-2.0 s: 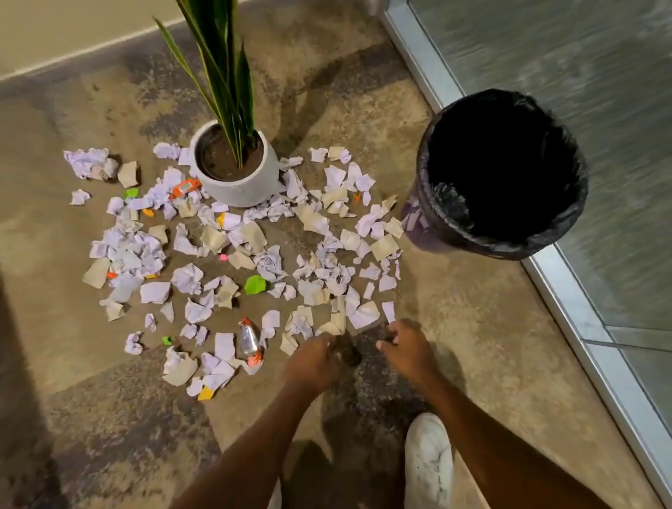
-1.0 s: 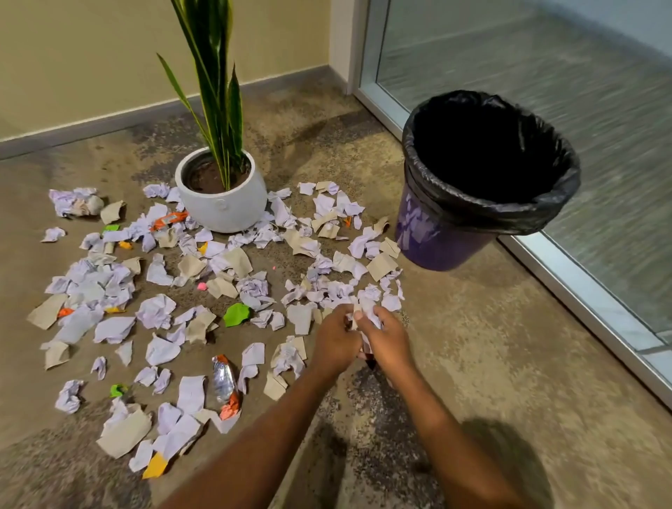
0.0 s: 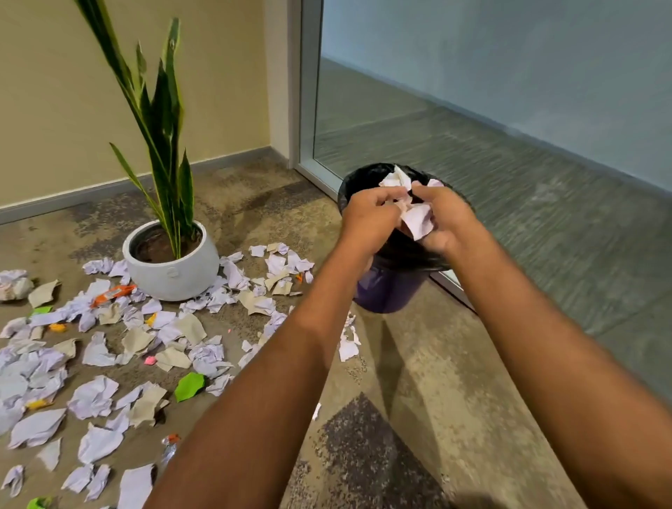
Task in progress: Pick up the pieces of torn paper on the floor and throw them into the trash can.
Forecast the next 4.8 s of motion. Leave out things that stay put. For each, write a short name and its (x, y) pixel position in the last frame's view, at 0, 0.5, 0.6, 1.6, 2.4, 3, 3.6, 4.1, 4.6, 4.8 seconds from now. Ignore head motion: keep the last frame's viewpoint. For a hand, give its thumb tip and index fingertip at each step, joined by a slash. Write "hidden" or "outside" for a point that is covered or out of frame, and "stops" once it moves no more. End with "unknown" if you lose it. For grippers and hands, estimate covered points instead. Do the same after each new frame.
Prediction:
handful of crumpled white paper scraps: (288, 342) (288, 342) (288, 342) (320, 355) (315, 355) (324, 306) (378, 200) (402, 228) hidden hidden
left hand: (393, 219)/(404, 194) (349, 237)/(357, 225) (336, 257)/(345, 246) (313, 361)/(311, 335) (309, 374)/(311, 349) (312, 330)/(319, 299) (368, 230)/(374, 206) (370, 217)/(374, 198) (291, 324)/(293, 314) (250, 405)/(250, 386)
right hand: (410, 189)/(402, 191) (413, 203)/(408, 203) (397, 218)/(392, 216) (323, 373)/(318, 339) (320, 376)/(316, 341) (323, 338)/(322, 299) (372, 225)/(380, 200) (397, 207)/(401, 203) (320, 306)/(321, 294) (312, 383)/(309, 369)

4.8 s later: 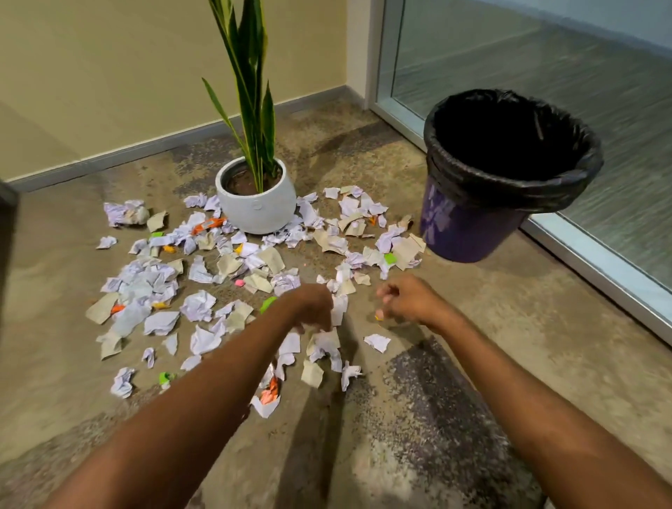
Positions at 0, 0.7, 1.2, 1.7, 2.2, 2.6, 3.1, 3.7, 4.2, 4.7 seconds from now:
handful of white and tan paper scraps: (327, 355) (340, 356) (341, 349) (332, 337) (330, 330) (358, 276) (478, 125) hidden hidden hidden
left hand: (325, 328)/(325, 313) (321, 373)/(323, 329) (326, 372)/(328, 327) (333, 354)/(331, 337) (336, 355)/(335, 335) (362, 301)/(365, 276) (462, 169)/(463, 137) (469, 142)/(470, 117) (344, 250)/(347, 237) (325, 317)/(321, 277)
right hand: (383, 317)/(381, 304) (359, 381)/(363, 337) (340, 384)/(352, 336) (335, 361)/(338, 329) (333, 359)/(331, 318) (355, 306)/(359, 267) (458, 172)/(456, 139) (493, 127)/(503, 119) (377, 236)/(381, 222) (344, 318)/(332, 260)

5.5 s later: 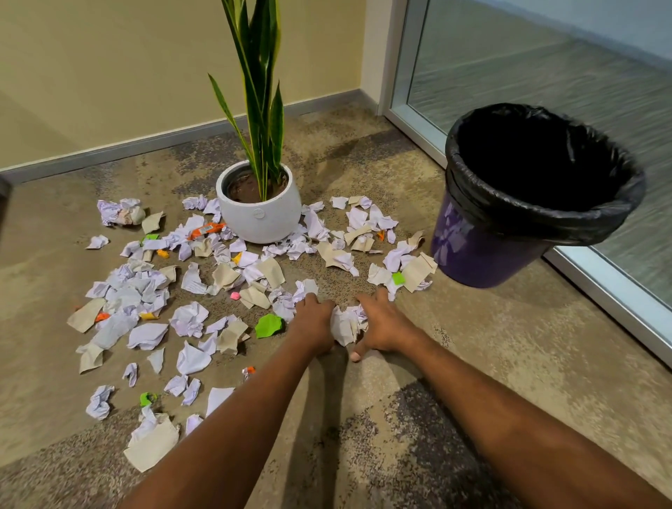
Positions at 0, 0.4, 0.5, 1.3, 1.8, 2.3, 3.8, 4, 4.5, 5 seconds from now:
handful of white and grey paper scraps: (348, 323) (337, 317) (334, 314) (409, 210) (531, 147) hidden hidden hidden hidden hidden
handful of white, beige and green scraps: (405, 270) (405, 270) (405, 270) (405, 270) (405, 270) (405, 270) (398, 277) (397, 278) (397, 295) (393, 297)
left hand: (331, 344)/(329, 304) (335, 331)/(333, 319) (332, 332)/(332, 314) (402, 243)/(404, 215) (507, 186)/(529, 160) (455, 185)/(464, 162) (376, 292)/(375, 257) (373, 291)/(376, 258) (382, 296)/(383, 277) (379, 306)/(380, 274)
right hand: (353, 363)/(359, 297) (343, 339)/(336, 314) (346, 339)/(336, 313) (416, 253)/(406, 214) (533, 182)/(524, 164) (527, 184)/(529, 164) (384, 251)/(398, 233) (386, 256)/(395, 247) (384, 282)/(389, 267) (394, 337)/(395, 272)

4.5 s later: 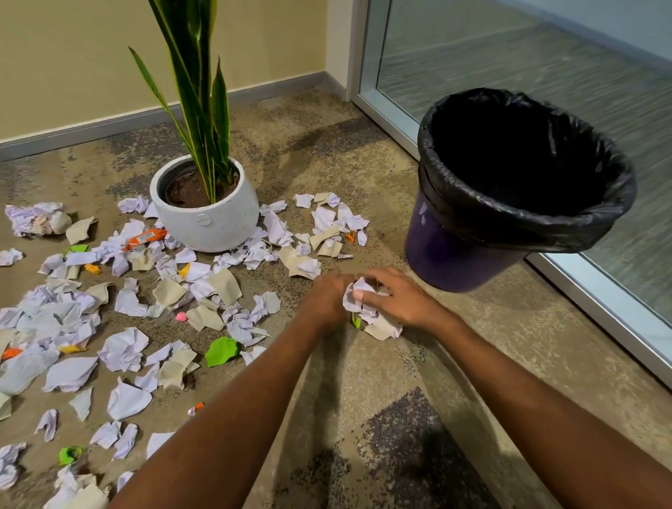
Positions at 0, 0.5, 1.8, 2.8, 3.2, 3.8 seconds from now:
handful of white, beige and green scraps: (369, 307) (365, 309) (375, 222) hidden hidden hidden
left hand: (352, 308)/(353, 286) (350, 319)/(350, 282) (362, 258)/(375, 234) (464, 167)/(483, 137) (335, 265)/(361, 246) (141, 455)/(148, 413)
right hand: (353, 296)/(359, 275) (366, 356)/(367, 279) (363, 259)/(368, 218) (532, 146)/(523, 142) (364, 231)/(357, 218) (225, 469)/(221, 380)

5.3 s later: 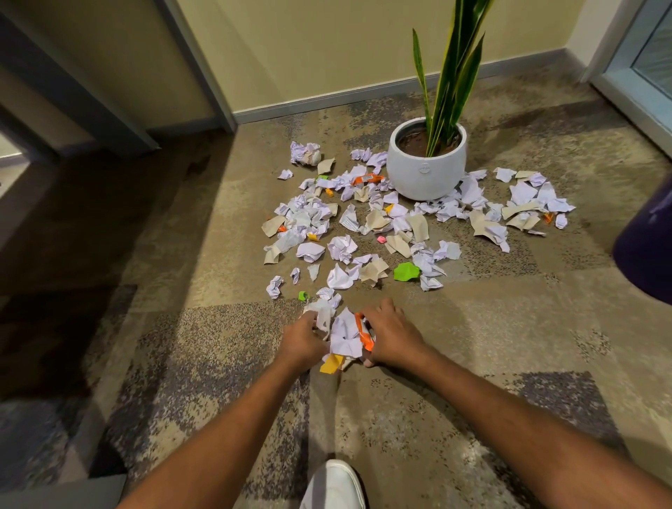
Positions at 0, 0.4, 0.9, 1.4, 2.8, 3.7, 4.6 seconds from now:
paper scraps with orange and silver wrapper: (345, 338) (355, 338) (388, 293) (488, 216) hidden hidden hidden
left hand: (327, 347)/(324, 325) (344, 355)/(347, 331) (384, 316)/(382, 293) (474, 254)/(478, 222) (610, 157)/(640, 141) (324, 339)/(307, 306) (311, 311)/(315, 311)
right hand: (362, 367)/(364, 317) (362, 347)/(355, 320) (392, 324)/(386, 281) (495, 263)/(494, 213) outside (357, 318)/(356, 297) (347, 327)/(347, 309)

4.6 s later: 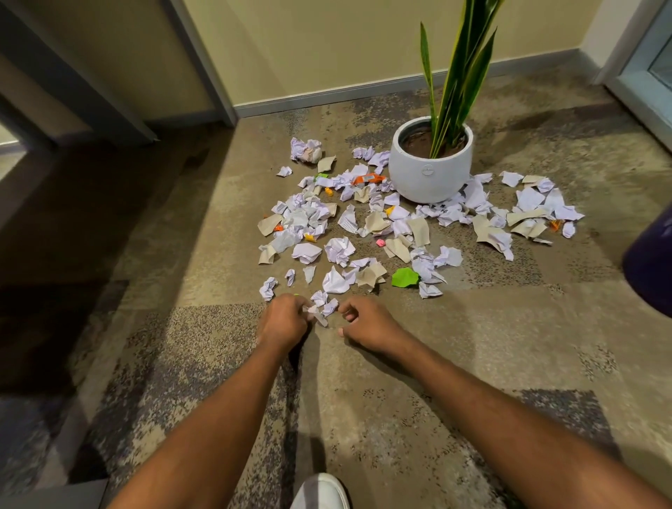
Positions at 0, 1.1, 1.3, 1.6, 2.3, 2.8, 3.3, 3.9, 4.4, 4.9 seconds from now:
paper scraps with large green piece: (404, 277) (388, 286) (374, 300) (373, 304) (354, 310) (342, 315) (360, 302) (538, 146) outside hidden
left hand: (305, 315)/(309, 316) (350, 325)/(349, 299) (365, 332)/(361, 303) (351, 364)/(355, 306) (349, 342)/(323, 273) (332, 327)/(340, 314) (358, 323)/(363, 310) (530, 181)/(521, 163) outside outside
right hand: (341, 334)/(341, 315) (413, 308)/(400, 294) (392, 317)/(387, 293) (382, 338)/(390, 280) (359, 350)/(373, 283) (345, 337)/(349, 301) (358, 327)/(356, 293) (546, 194)/(529, 155) outside outside

